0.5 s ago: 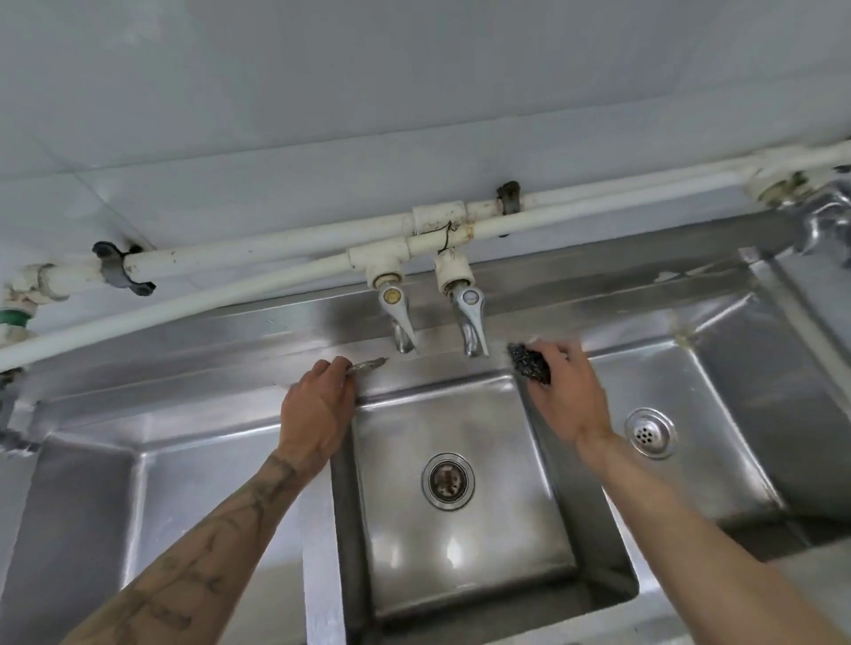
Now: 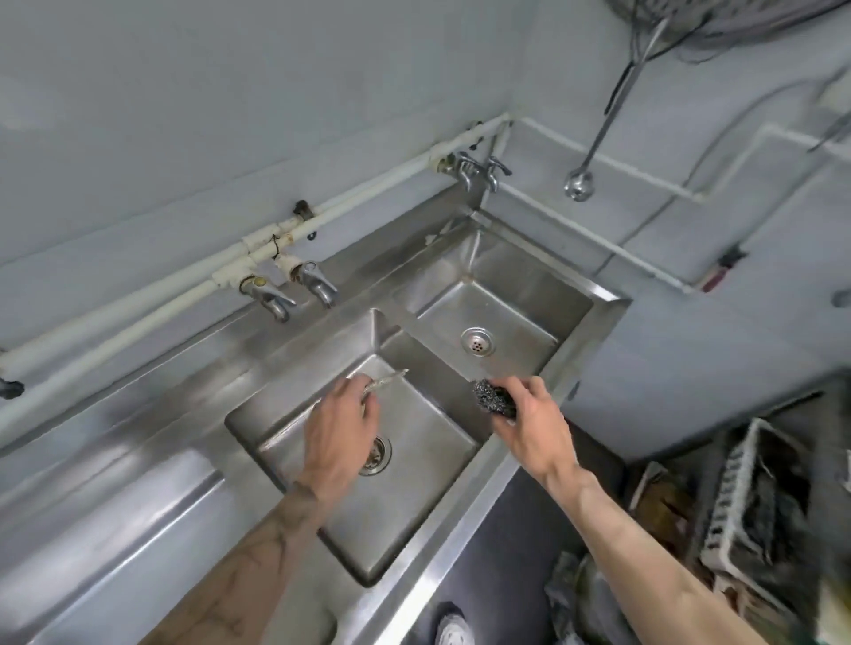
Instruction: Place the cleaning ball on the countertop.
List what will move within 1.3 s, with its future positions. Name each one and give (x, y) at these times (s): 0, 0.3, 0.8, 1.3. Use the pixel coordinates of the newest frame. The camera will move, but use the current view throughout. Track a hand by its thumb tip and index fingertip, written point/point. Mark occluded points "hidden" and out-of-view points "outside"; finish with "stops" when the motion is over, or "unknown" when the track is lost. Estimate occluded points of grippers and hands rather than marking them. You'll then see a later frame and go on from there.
steel wool cleaning ball: (495, 398) (629, 514) outside outside
flat silvery scouring pad: (383, 382) (521, 469) outside outside
left hand: (370, 394)/(370, 390) (503, 478)/(502, 475) outside outside
right hand: (495, 423)/(492, 386) (629, 548)/(630, 497) outside outside

